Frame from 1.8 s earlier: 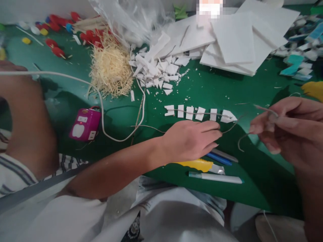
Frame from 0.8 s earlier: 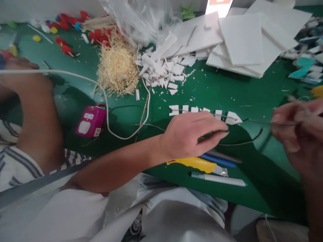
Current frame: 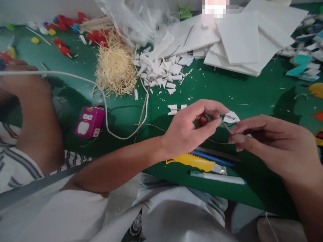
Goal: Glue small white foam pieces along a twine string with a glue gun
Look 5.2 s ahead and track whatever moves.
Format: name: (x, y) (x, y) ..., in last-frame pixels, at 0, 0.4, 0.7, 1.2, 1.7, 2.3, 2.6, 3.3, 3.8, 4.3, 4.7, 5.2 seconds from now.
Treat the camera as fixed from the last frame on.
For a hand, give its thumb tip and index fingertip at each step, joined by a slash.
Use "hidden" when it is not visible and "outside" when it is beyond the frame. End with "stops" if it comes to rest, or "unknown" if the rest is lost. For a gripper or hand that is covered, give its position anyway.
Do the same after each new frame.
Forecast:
long twine string: (221, 143) (222, 143) (222, 143) (222, 143) (224, 143) (226, 143) (224, 141) (224, 141) (229, 141) (229, 141) (232, 142) (232, 142)
left hand: (221, 122)/(224, 117) (234, 132)/(230, 126) (243, 118)/(222, 127) (251, 130)/(225, 130) (184, 78)/(182, 90) (231, 113)/(196, 120) (237, 127)/(212, 130) (241, 156)/(218, 145) (240, 153)/(217, 144) (225, 141)/(213, 145) (253, 125)/(231, 126) (240, 140)/(227, 136)
right hand: (227, 136)/(230, 135) (232, 132)/(234, 131) (228, 131)/(229, 130) (226, 129)/(228, 128) (233, 126)/(234, 124) (232, 121)/(238, 120) (219, 148)/(217, 136) (227, 147)/(218, 144) (231, 138)/(230, 145) (236, 134)/(241, 136) (236, 141)/(230, 133) (241, 132)/(234, 123)

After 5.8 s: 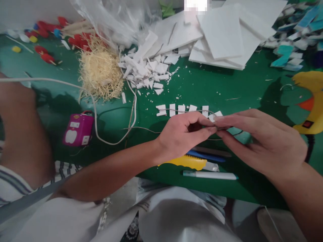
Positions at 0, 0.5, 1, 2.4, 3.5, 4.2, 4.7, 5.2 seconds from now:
long twine string: (216, 139) (216, 140) (222, 139) (223, 138) (223, 138) (222, 138) stops
left hand: (218, 132)/(212, 133) (220, 130)/(218, 130) (233, 121)/(226, 124) (234, 130)/(220, 130) (235, 136)/(224, 131) (230, 128)/(220, 128) (225, 126)/(218, 129) (224, 130)/(222, 132)
right hand: (220, 128)/(206, 127) (229, 125)/(213, 128) (244, 117)/(244, 94) (237, 121)/(241, 93) (233, 125)/(217, 132) (225, 124)/(221, 108) (230, 124)/(211, 128) (232, 127)/(220, 110)

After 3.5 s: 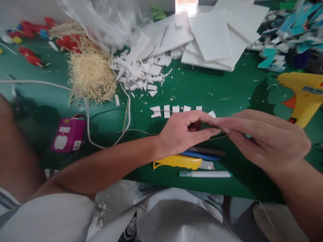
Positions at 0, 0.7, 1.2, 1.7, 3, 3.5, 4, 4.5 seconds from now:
left hand: (227, 135)/(217, 130) (222, 128)/(213, 128) (217, 125)/(211, 129) (217, 129)/(215, 132) (231, 129)/(211, 131) (226, 125)/(212, 125) (223, 126)/(214, 124) (218, 127)/(214, 130)
right hand: (225, 125)/(209, 131) (218, 124)/(212, 109) (222, 124)/(204, 128) (224, 126)/(212, 110) (211, 125)/(217, 121) (212, 124)/(213, 119) (221, 121)/(208, 122) (224, 116)/(220, 109)

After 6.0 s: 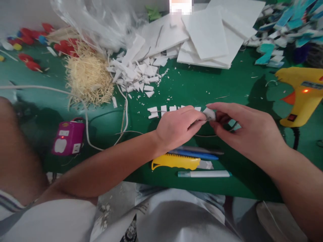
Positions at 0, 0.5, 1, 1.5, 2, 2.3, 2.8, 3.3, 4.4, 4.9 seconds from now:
fishbone-shaped chain of white foam pieces: (181, 108) (181, 108) (181, 107) (181, 107) (181, 107) (181, 107) (181, 108) (173, 108) stops
left hand: (202, 117)/(202, 121) (201, 117)/(202, 122) (201, 118)/(206, 120) (199, 117)/(202, 122) (199, 117)/(201, 121) (199, 116)/(200, 121) (207, 123)/(206, 123) (199, 118)/(200, 120) (198, 118)/(204, 113) (198, 118)/(204, 114)
right hand: (215, 121)/(203, 110) (215, 121)/(202, 112) (214, 122)/(200, 115) (210, 120)/(202, 118) (212, 120)/(200, 117) (212, 119)/(199, 117) (215, 119)/(197, 113) (214, 119)/(201, 111) (217, 125)/(226, 125) (231, 111)/(243, 120)

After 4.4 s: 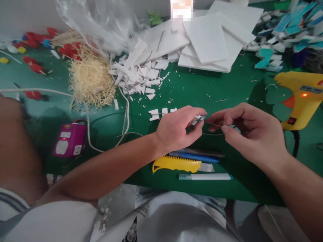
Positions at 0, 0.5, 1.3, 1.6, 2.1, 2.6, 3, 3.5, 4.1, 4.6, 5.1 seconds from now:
fishbone-shaped chain of white foam pieces: (174, 111) (173, 110) (182, 111) (182, 111) (182, 111) (165, 114) (165, 114) (172, 112) stops
left hand: (199, 120)/(205, 116) (199, 120)/(205, 117) (199, 129)/(216, 130) (210, 129)/(207, 126) (210, 120)/(201, 123) (205, 131)/(216, 114) (209, 128)/(212, 120) (207, 128)/(216, 122) (207, 126)/(210, 130) (211, 128)/(210, 129) (210, 130)/(210, 127)
right hand: (218, 128)/(227, 129) (232, 115)/(243, 124) (221, 117)/(235, 122) (214, 123)/(224, 123) (218, 130)/(220, 125) (218, 132)/(221, 126) (228, 130)/(231, 123) (223, 127)/(224, 121) (237, 124)/(229, 114) (213, 135)/(222, 121) (215, 127)/(221, 130)

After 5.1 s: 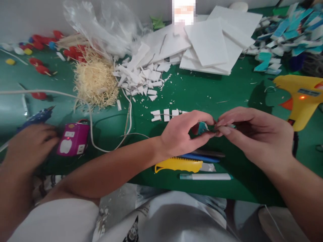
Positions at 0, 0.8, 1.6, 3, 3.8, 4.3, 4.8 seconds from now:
fishbone-shaped chain of white foam pieces: (176, 113) (174, 112) (174, 113) (174, 112) (174, 112) (166, 113) (165, 114)
left hand: (210, 131)/(211, 127) (208, 123)/(210, 126) (216, 128)/(214, 126) (214, 126)/(216, 127) (220, 130)/(211, 133) (219, 131)/(217, 129) (213, 123)/(216, 124)
right hand: (216, 128)/(222, 130) (228, 113)/(240, 115) (222, 128)/(218, 132) (216, 125)/(213, 127) (221, 121)/(217, 129) (217, 125)/(211, 132) (215, 125)/(211, 133)

